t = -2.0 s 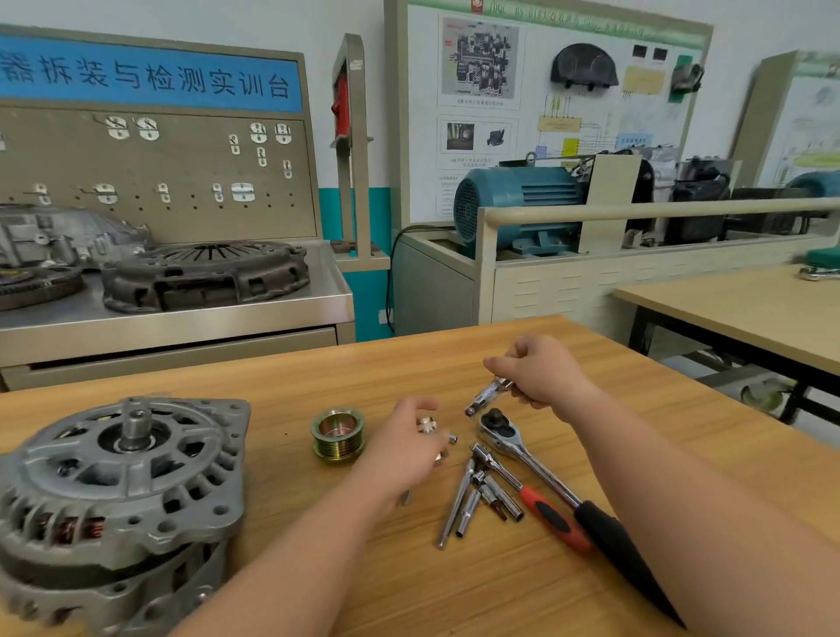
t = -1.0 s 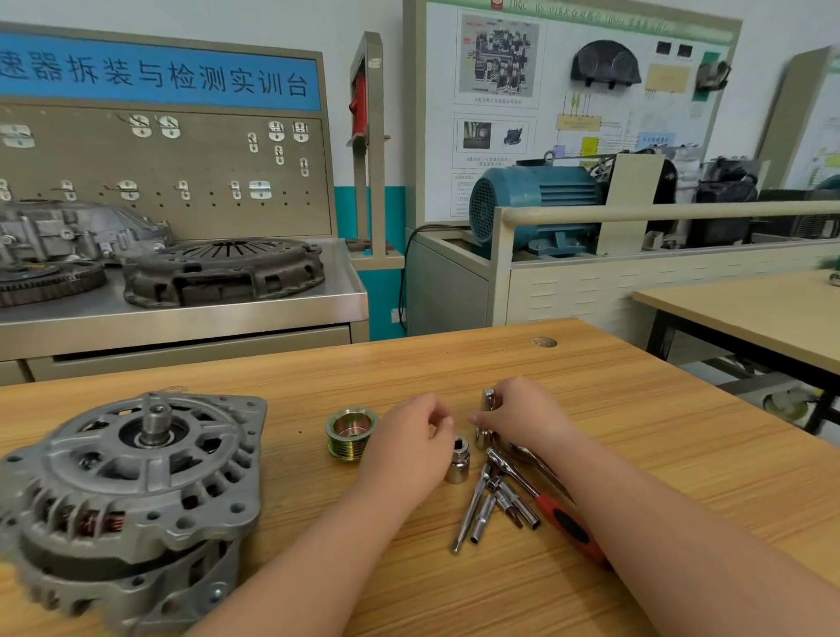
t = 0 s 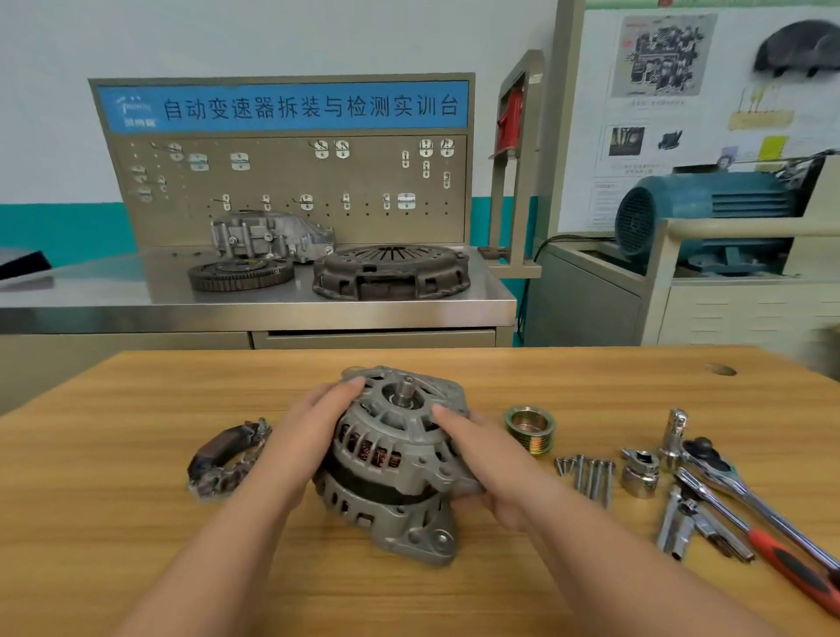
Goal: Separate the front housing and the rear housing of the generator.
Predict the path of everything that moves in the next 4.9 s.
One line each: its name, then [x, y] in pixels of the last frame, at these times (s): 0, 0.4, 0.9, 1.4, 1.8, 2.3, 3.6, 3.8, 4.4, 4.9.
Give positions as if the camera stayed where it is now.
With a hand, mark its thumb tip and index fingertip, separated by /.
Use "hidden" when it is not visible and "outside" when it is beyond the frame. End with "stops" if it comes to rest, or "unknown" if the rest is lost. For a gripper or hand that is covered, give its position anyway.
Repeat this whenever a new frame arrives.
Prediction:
front housing with rotor: [383, 519] [306, 524] [293, 533] [288, 532] [295, 540] [283, 537] [360, 460] [362, 459] [384, 438] [407, 432]
slotted aluminum rear housing: [398, 427] [322, 429] [304, 429] [305, 424] [309, 432] [285, 432] [437, 414] [442, 412] [395, 544] [400, 543]
copper-wound stator ring: [381, 482] [308, 489] [291, 497] [289, 494] [297, 505] [273, 501] [408, 428] [409, 431] [406, 515] [415, 501]
left hand: [361, 376]/[367, 389] [279, 384]/[298, 401] [233, 384]/[272, 394] [222, 369]/[254, 393] [216, 377]/[245, 401] [209, 373]/[266, 419] [328, 404]/[363, 419] [342, 399]/[368, 420] [336, 408]/[338, 448] [347, 415]/[341, 445]
right hand: [427, 398]/[427, 415] [349, 403]/[358, 417] [328, 404]/[334, 446] [325, 403]/[322, 440] [328, 405]/[328, 444] [231, 481]/[268, 379] [315, 633]/[347, 442] [339, 579]/[325, 438] [406, 468]/[416, 368] [433, 391]/[422, 419]

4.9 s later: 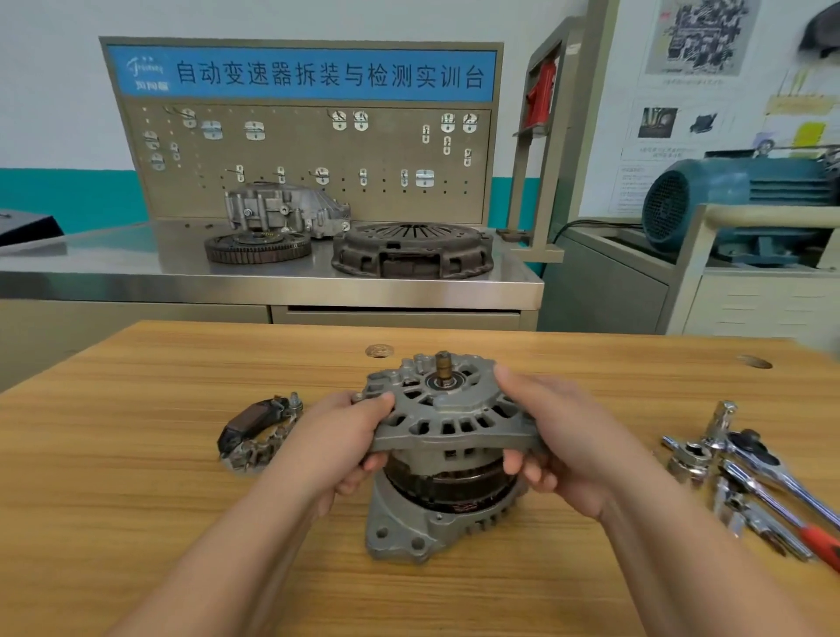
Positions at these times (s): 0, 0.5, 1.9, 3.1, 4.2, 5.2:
front housing with rotor: [446, 414] [445, 419] [464, 322] [423, 340] [412, 365] [386, 369]
left hand: [390, 393]/[384, 424] [379, 386]/[376, 411] [383, 277]/[391, 306] [386, 310]/[384, 341] [358, 310]/[363, 328] [367, 327]/[346, 366]
right hand: [486, 372]/[469, 401] [500, 414]/[488, 390] [540, 302]/[504, 280] [448, 302]/[454, 320] [416, 289]/[432, 318] [437, 369]/[455, 388]

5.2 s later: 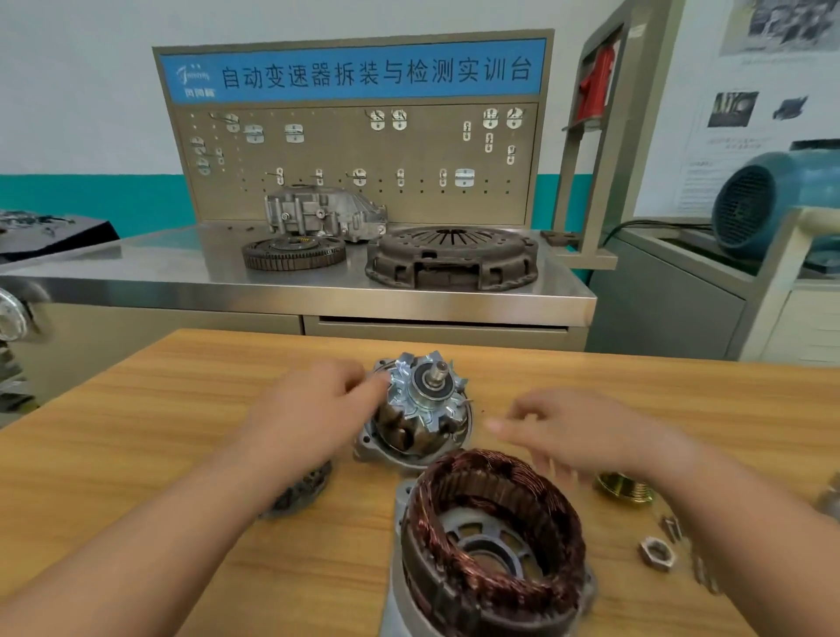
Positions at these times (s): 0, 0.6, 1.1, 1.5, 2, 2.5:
slotted aluminum rear housing: [472, 578] [472, 578] [472, 578] [472, 578] [478, 551] [402, 553]
copper-wound stator ring: [493, 539] [524, 490] [549, 381] [540, 427] [548, 432] [548, 432]
left hand: [396, 367]/[372, 408] [482, 437]/[467, 445] [527, 349]/[515, 363] [508, 405]/[486, 355] outside/[524, 590] outside/[425, 627]
right hand: [477, 418]/[497, 436] [569, 437]/[576, 445] [578, 346]/[584, 345] [557, 384]/[557, 377] [561, 459]/[554, 435] [457, 596]/[455, 517]

